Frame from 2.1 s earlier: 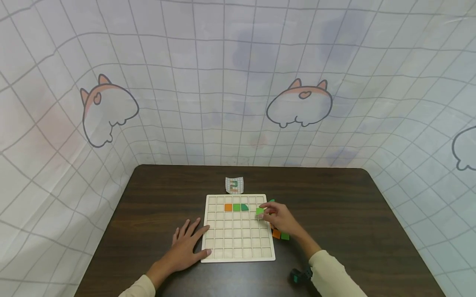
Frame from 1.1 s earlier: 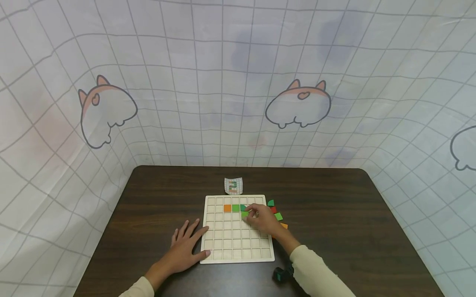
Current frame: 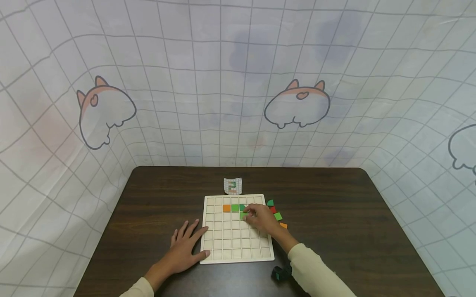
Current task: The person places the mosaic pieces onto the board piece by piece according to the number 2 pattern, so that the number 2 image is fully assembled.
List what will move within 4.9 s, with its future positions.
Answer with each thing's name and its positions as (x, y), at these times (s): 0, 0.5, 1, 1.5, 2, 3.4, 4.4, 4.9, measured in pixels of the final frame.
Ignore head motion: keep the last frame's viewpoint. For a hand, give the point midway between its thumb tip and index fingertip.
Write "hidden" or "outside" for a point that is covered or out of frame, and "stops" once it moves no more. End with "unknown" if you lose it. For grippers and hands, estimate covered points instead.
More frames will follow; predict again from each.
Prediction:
right hand: (242, 213) (242, 213) (255, 202) (269, 198) (268, 199) (269, 200) (265, 199) (265, 198)

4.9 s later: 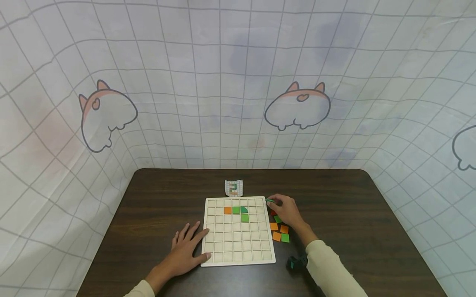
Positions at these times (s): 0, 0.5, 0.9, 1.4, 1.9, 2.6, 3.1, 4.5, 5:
dark green quarter-circle tile: (270, 201) (268, 203) (265, 206) (261, 209) (257, 214) (248, 220) (246, 223) stops
right hand: (266, 200) (263, 201) (261, 203) (258, 207) (254, 213) (246, 218) stops

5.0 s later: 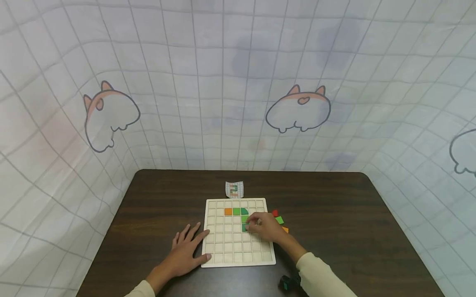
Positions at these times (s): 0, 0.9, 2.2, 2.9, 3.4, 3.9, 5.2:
light green square tile: (280, 220) (280, 220) (279, 221) (280, 219) (280, 218) (275, 216) (247, 223)
right hand: (245, 222) (276, 217) (275, 218) (276, 216) (275, 213) (270, 214) (246, 220)

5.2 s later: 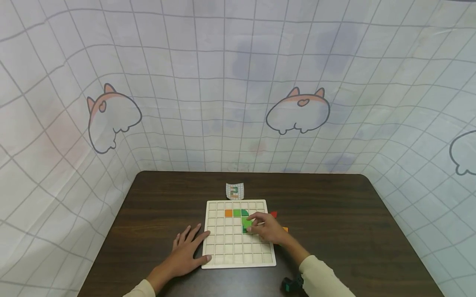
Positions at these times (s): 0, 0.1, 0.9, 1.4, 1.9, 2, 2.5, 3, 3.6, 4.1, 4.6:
light green square tile: (248, 224) (246, 224) (238, 229) stops
right hand: (246, 222) (245, 222) (236, 226) (235, 226) (235, 227) (235, 226) (236, 227) (236, 226) (236, 226) (245, 219) (269, 212)

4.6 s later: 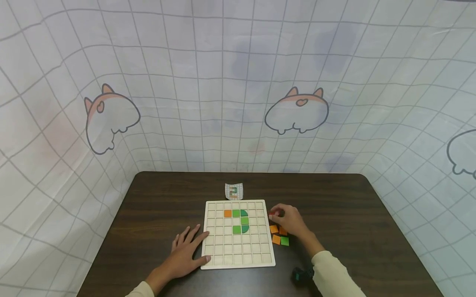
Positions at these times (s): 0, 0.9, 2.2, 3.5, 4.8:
red quarter-circle tile: (274, 214) (273, 214) (272, 213) (269, 212) (246, 220)
right hand: (268, 212) (270, 212) (269, 211) (265, 211) (243, 219)

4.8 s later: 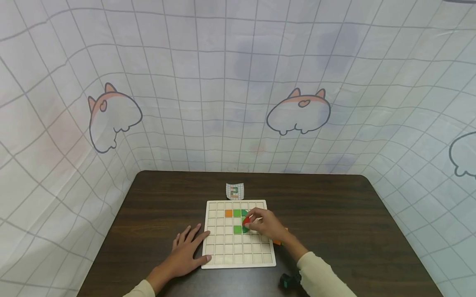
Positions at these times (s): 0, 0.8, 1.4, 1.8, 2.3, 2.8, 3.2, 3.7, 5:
red quarter-circle tile: (247, 220) (234, 226) (230, 228) stops
right hand: (244, 219) (233, 224) (228, 226) (227, 226) (228, 226) (228, 227) (228, 227) (231, 225) (278, 234)

